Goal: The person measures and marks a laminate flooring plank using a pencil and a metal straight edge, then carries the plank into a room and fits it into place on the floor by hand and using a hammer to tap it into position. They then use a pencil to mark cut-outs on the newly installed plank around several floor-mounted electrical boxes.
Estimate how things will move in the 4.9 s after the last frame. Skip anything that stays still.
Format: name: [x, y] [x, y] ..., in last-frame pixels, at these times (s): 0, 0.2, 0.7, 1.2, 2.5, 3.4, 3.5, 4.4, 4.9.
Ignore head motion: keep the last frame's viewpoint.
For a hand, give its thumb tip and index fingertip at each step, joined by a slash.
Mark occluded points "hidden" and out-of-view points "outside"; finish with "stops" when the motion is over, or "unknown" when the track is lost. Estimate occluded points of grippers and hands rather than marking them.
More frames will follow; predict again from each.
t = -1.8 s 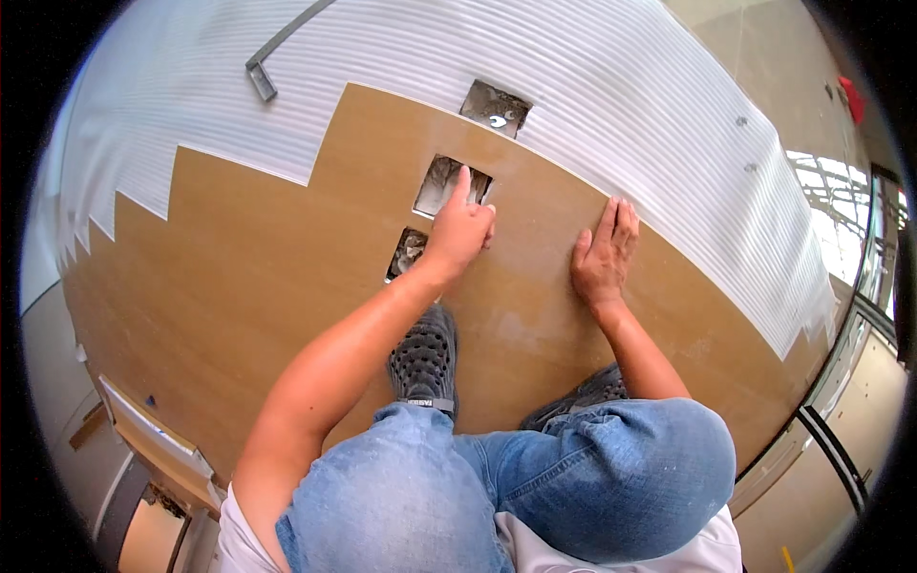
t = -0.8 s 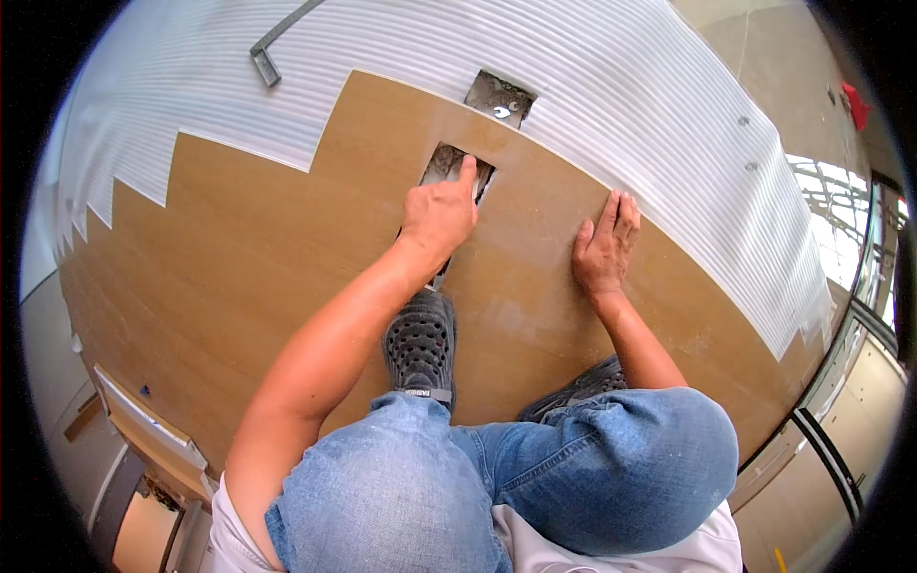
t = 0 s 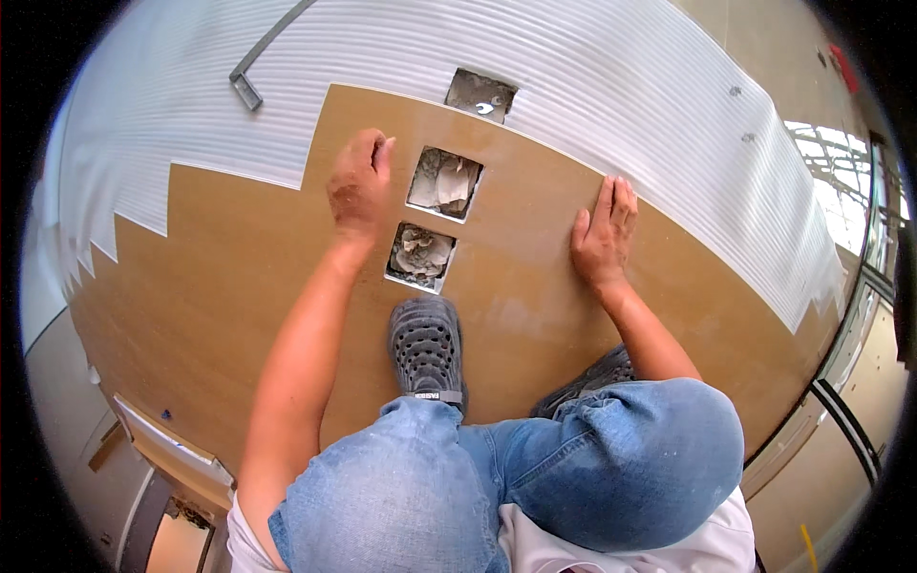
red pencil: hidden hidden hidden hidden [660, 456] [596, 450] [592, 450] [544, 183] [506, 175]
left hand: [392, 150]/[382, 139] [381, 135]/[378, 119] [390, 144]/[397, 112] [383, 150]/[395, 116] [376, 142]/[389, 113] [395, 133]/[400, 102] [399, 132]/[404, 99] stops
right hand: [586, 214]/[612, 180] [583, 211]/[609, 179] [590, 220]/[610, 181] [524, 236]/[514, 197] [490, 135]/[496, 124] [598, 452]/[602, 454] [596, 443]/[596, 446] [537, 187]/[532, 180] [500, 178]/[504, 177]

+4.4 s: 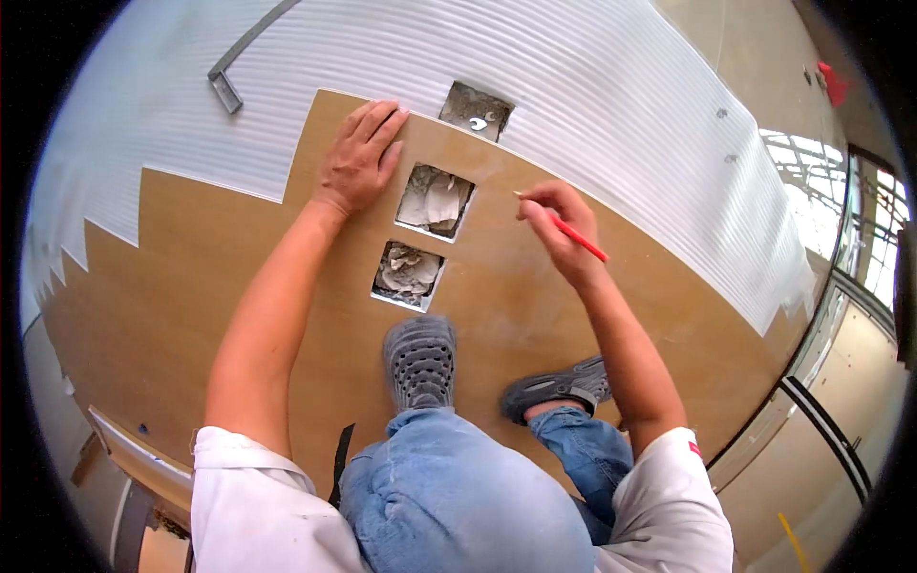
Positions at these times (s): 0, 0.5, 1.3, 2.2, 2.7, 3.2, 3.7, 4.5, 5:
red pencil: [565, 228] [518, 208] [515, 198] [456, 169] [489, 159] [492, 140] [488, 125] [479, 140] [484, 111]
left hand: [395, 142]/[405, 109] [391, 140]/[406, 109] [391, 139]/[406, 109] [391, 140]/[406, 108] [391, 142]/[408, 111] [396, 142]/[424, 111] [404, 119]/[428, 109] stops
right hand: [533, 209]/[527, 200] [494, 196]/[497, 195] [489, 188]/[490, 186] [437, 167]/[449, 168] [457, 154]/[460, 151] [454, 128]/[457, 115] [452, 122]/[451, 114] [448, 136]/[453, 131] [449, 123]/[455, 131]

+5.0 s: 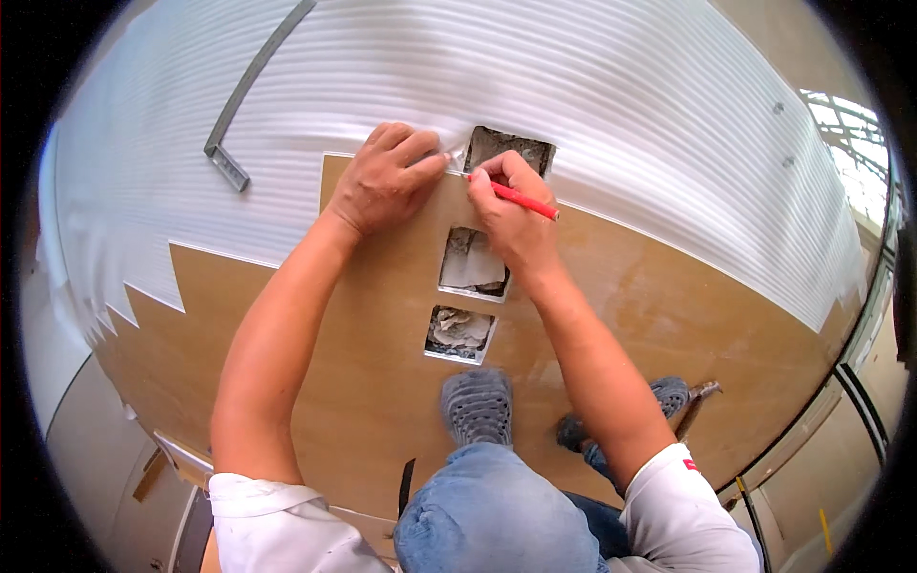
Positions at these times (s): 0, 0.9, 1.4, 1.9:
red pencil: [513, 196] [507, 220] [593, 241] [595, 215]
left hand: [432, 173]/[445, 159] [434, 171]/[445, 158] [429, 168]/[448, 154] [424, 168]/[465, 153]
right hand: [478, 175]/[487, 181] [479, 187]/[485, 187] [563, 208]/[565, 205] [565, 186]/[567, 190]

